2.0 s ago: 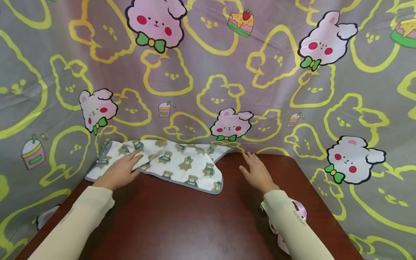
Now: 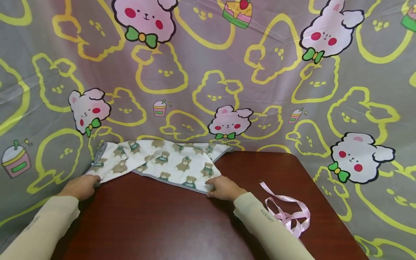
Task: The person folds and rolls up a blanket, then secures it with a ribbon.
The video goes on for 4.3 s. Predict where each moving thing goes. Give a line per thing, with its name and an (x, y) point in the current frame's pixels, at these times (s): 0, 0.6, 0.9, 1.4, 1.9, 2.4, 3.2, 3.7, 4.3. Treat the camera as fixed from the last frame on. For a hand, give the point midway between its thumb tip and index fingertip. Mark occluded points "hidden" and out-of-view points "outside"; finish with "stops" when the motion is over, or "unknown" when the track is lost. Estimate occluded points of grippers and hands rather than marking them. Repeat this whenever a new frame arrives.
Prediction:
white bear-print blanket: (160, 163) (161, 163) (162, 164) (162, 168) (164, 172) (165, 169) (168, 177) (171, 163) (175, 159)
left hand: (95, 186) (92, 188) (90, 183) (86, 185) (83, 189) (74, 178) (59, 161) (59, 132) (81, 121)
right hand: (205, 190) (214, 191) (217, 188) (229, 184) (239, 185) (243, 182) (265, 179) (272, 155) (261, 128)

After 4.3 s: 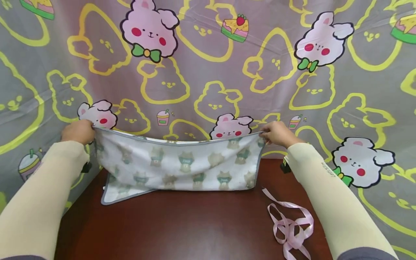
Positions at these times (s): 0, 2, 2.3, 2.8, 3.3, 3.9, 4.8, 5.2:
white bear-print blanket: (177, 165) (171, 201) (170, 207) (172, 204) (174, 200) (175, 201) stops
left hand: (90, 130) (36, 180) (57, 177) (83, 175) (97, 174) (100, 178) (100, 176) (100, 174)
right hand: (260, 134) (298, 194) (283, 188) (261, 175) (251, 170) (248, 174) (247, 173) (247, 170)

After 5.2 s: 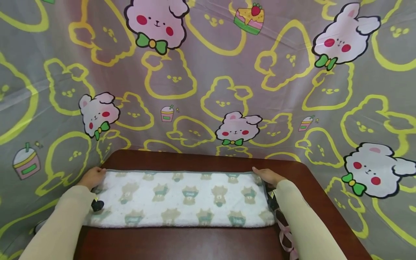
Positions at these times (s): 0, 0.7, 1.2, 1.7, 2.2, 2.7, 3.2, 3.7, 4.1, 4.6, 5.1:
right hand: (255, 171) (258, 175) (260, 172) (261, 174) (261, 175) (261, 179) (265, 188) (266, 194) (269, 199) (271, 204) (266, 198)

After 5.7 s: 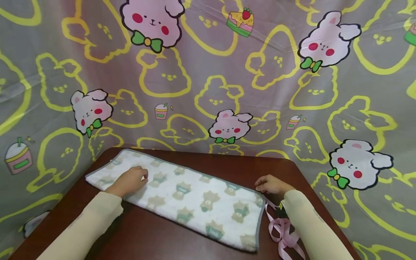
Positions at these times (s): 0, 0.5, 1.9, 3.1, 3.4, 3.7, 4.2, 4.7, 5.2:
left hand: (147, 181) (187, 194) (247, 253) (250, 241) (251, 236) (250, 230) (243, 220) (252, 226) (256, 230)
right hand: (256, 189) (256, 194) (256, 194) (258, 192) (263, 193) (263, 195) (258, 188) stops

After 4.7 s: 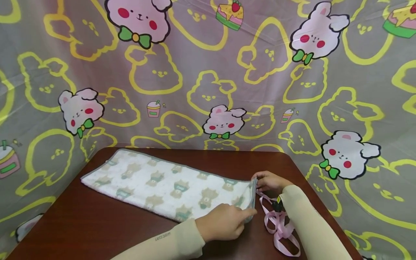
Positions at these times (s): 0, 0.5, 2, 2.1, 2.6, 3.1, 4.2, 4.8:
white bear-print blanket: (176, 189) (176, 190) (204, 199) (203, 199) (199, 206) (197, 206) (186, 194) (170, 191)
left hand: (246, 219) (249, 223) (271, 209) (266, 205) (235, 194) (206, 190) (158, 174) (134, 176)
right hand: (253, 184) (254, 184) (275, 164) (273, 162) (255, 155) (235, 150) (197, 139) (175, 145)

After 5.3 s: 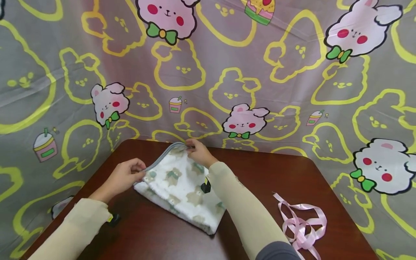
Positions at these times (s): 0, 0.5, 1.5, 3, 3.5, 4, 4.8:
white bear-print blanket: (183, 187) (181, 189) (180, 190) (188, 190) (189, 190) (192, 190) (196, 192)
left hand: (145, 171) (140, 175) (136, 179) (138, 186) (140, 182) (146, 176) (155, 169)
right hand: (186, 147) (179, 152) (173, 157) (228, 178) (230, 181) (234, 186) (239, 195)

